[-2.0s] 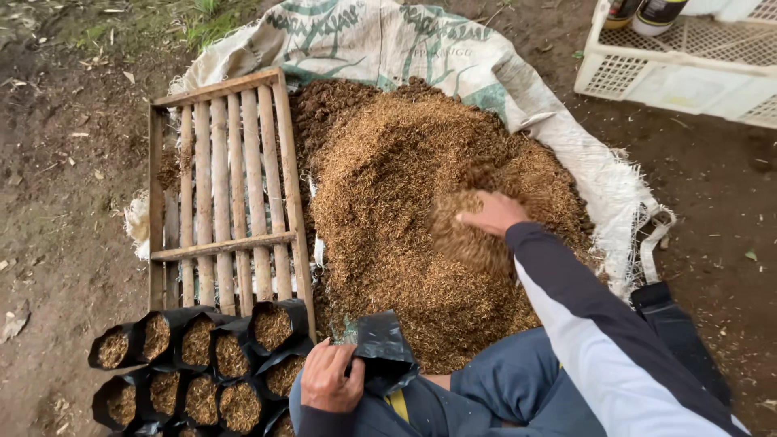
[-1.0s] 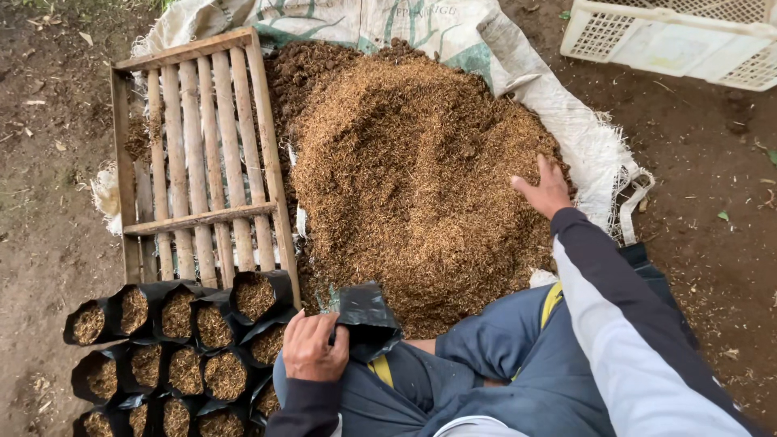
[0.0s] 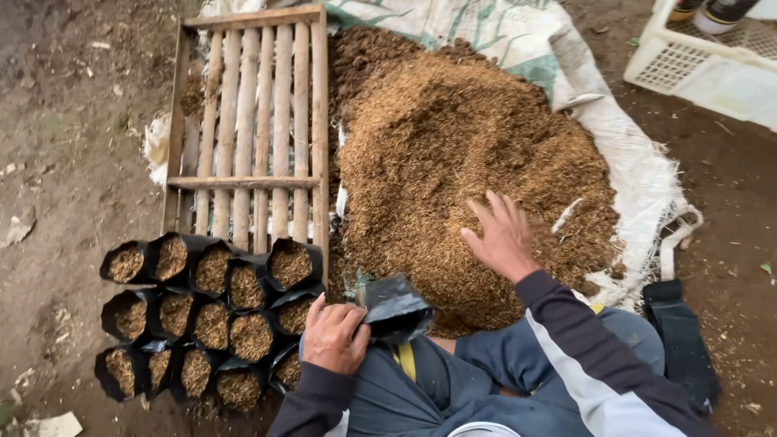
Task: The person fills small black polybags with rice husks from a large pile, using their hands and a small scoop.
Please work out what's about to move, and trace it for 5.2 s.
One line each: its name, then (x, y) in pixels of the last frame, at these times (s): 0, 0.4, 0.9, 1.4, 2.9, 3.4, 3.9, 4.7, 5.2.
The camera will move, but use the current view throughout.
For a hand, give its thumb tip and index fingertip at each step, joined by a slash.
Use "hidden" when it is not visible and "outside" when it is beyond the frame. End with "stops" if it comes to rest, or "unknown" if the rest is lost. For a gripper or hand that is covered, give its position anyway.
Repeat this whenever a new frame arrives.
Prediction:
small black polybag: (396, 310) (387, 296) (387, 291) (387, 294) (430, 306) (433, 312) (438, 319) stops
left hand: (365, 319)/(366, 314) (359, 306)/(360, 301) (358, 299)/(361, 295) (360, 298)/(360, 297) (404, 314)/(407, 295) (418, 322)/(411, 316) (416, 317)/(415, 309) (412, 318)/(417, 297) (424, 319)/(415, 318)
right hand: (461, 231)/(468, 203) (363, 176)/(355, 133) (355, 202)/(366, 169) (411, 240)/(416, 213) (456, 312)/(448, 290) (455, 320)/(455, 305) (458, 332)/(464, 323) (460, 329)/(463, 329) (456, 329)/(467, 318)

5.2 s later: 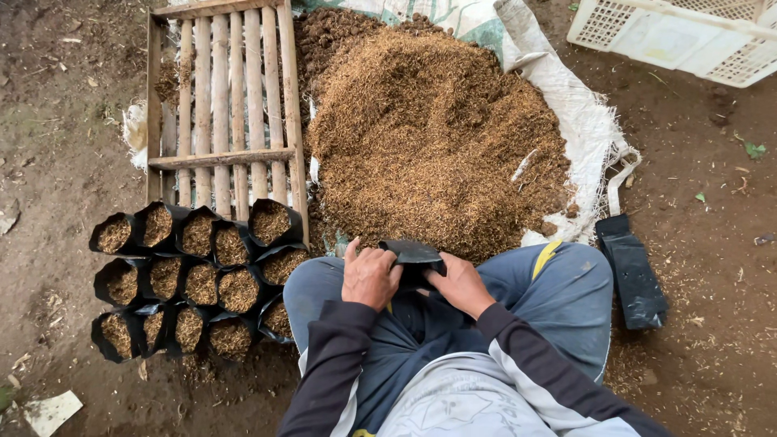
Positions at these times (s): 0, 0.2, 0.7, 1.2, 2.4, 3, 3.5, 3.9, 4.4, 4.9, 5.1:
small black polybag: (413, 262) (410, 263) (416, 270) (418, 273) (422, 265) (419, 252) (417, 247) (419, 248) (413, 251) (419, 246) (421, 243)
left hand: (400, 263)/(392, 263) (394, 259)/(391, 256) (401, 271)/(409, 247) (408, 269)/(410, 255) (399, 273)/(413, 247) (398, 265)/(407, 243) (402, 262)/(407, 236) (408, 255)/(412, 233) stops
right hand: (429, 269)/(440, 261) (427, 281)/(435, 286) (429, 271)/(434, 272) (432, 271)/(432, 269) (433, 267)/(437, 271) (444, 244)/(450, 200) (462, 218)/(460, 197) (430, 216)/(437, 200) (410, 250)/(415, 217) (433, 222)/(422, 211) (451, 240)/(458, 207)

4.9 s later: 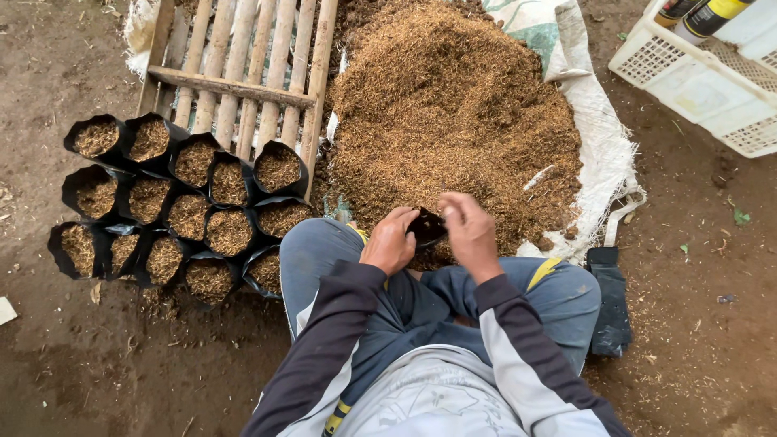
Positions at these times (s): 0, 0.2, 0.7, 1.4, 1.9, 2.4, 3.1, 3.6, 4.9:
small black polybag: (425, 229) (427, 227) (428, 230) (420, 229) (421, 231) (429, 234) (423, 234) (405, 216) (420, 237)
left hand: (411, 235)/(418, 210) (410, 235)/(417, 210) (408, 236)/(418, 215) (408, 237)/(418, 215) (408, 235)/(418, 215) (405, 234)/(418, 223) (396, 220)/(406, 212) (393, 227)/(410, 207) (400, 231)/(406, 231)
right hand: (451, 208)/(442, 195) (459, 232)/(473, 200) (457, 252)/(462, 224) (439, 215)/(449, 199) (442, 222)/(440, 194) (442, 253)/(458, 217) (443, 257)/(446, 226) (450, 234)/(455, 214) (475, 216)/(463, 217)

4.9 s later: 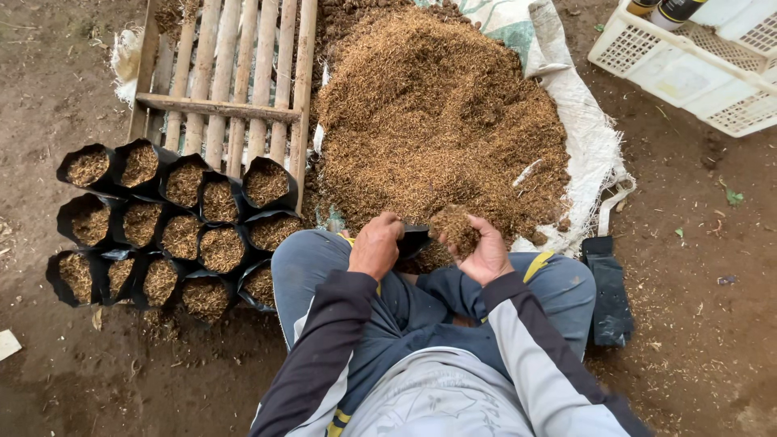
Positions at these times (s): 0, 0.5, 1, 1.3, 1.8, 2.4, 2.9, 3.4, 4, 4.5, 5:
left hand: (393, 235)/(399, 236) (393, 233)/(407, 218) (392, 232)/(404, 215) (391, 232)/(402, 215) (387, 234)/(397, 217) (387, 229)/(394, 211) (386, 228)/(394, 212) (385, 230)/(393, 212) (384, 231)/(391, 213) (384, 230)/(392, 213) (386, 230)/(397, 216)
right hand: (465, 216)/(454, 217) (428, 227)/(420, 229) (436, 213)/(432, 202) (431, 249)/(441, 216) (443, 246)/(438, 232) (440, 207)/(451, 193) (437, 213)/(433, 196) (424, 263)/(429, 229) (449, 226)/(457, 216) (405, 216)/(415, 203) (425, 232)/(431, 243)

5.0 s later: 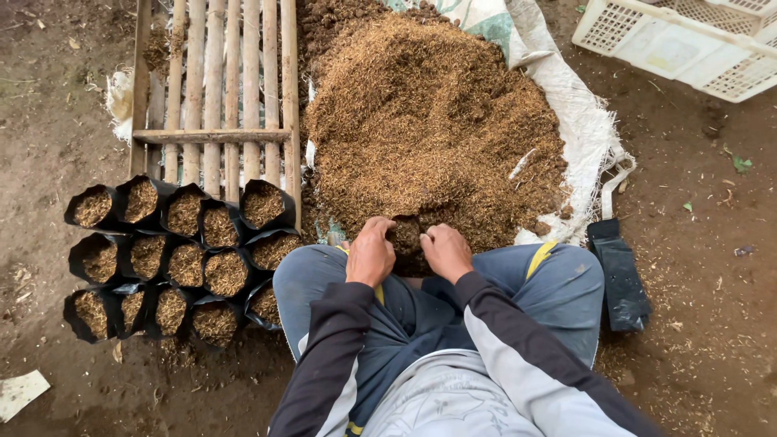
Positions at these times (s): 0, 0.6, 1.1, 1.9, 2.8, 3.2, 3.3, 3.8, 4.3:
small black polybag: (407, 238) (425, 243) (430, 249) (434, 250) (426, 242) (425, 252) (427, 248) (427, 251) (422, 244)
left hand: (383, 238)/(393, 222) (411, 243)/(393, 221) (416, 254)/(414, 237) (416, 244)/(404, 221) (417, 236)/(413, 225) (414, 254)/(405, 237) (412, 253)/(410, 237) (425, 259)/(413, 234) (409, 252)/(412, 233)
right hand: (422, 235)/(430, 246) (452, 240)/(454, 241) (442, 249)/(451, 237) (460, 247)/(456, 248) (445, 241)/(446, 234) (439, 248)/(446, 251) (435, 248)/(444, 238) (446, 242)/(444, 242) (429, 251)/(435, 231)

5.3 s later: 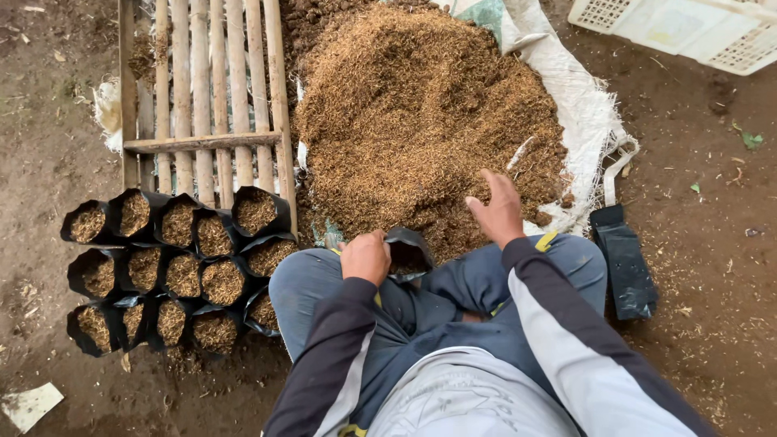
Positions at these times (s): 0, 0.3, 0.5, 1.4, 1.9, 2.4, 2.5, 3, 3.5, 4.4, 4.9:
left hand: (383, 245)/(384, 242) (385, 235)/(390, 232) (386, 232)/(393, 226) (387, 244)/(381, 247) (395, 238)/(389, 245) (395, 233)/(392, 242) stops
right hand: (464, 200)/(477, 176) (464, 209)/(473, 178) (475, 210)/(478, 189) (493, 203)/(498, 199) (486, 207)/(478, 201) (428, 234)/(418, 230) (427, 236)/(417, 233) (423, 232)/(422, 223) (426, 261)/(404, 235) (431, 248)/(421, 241) (441, 240)/(420, 241)

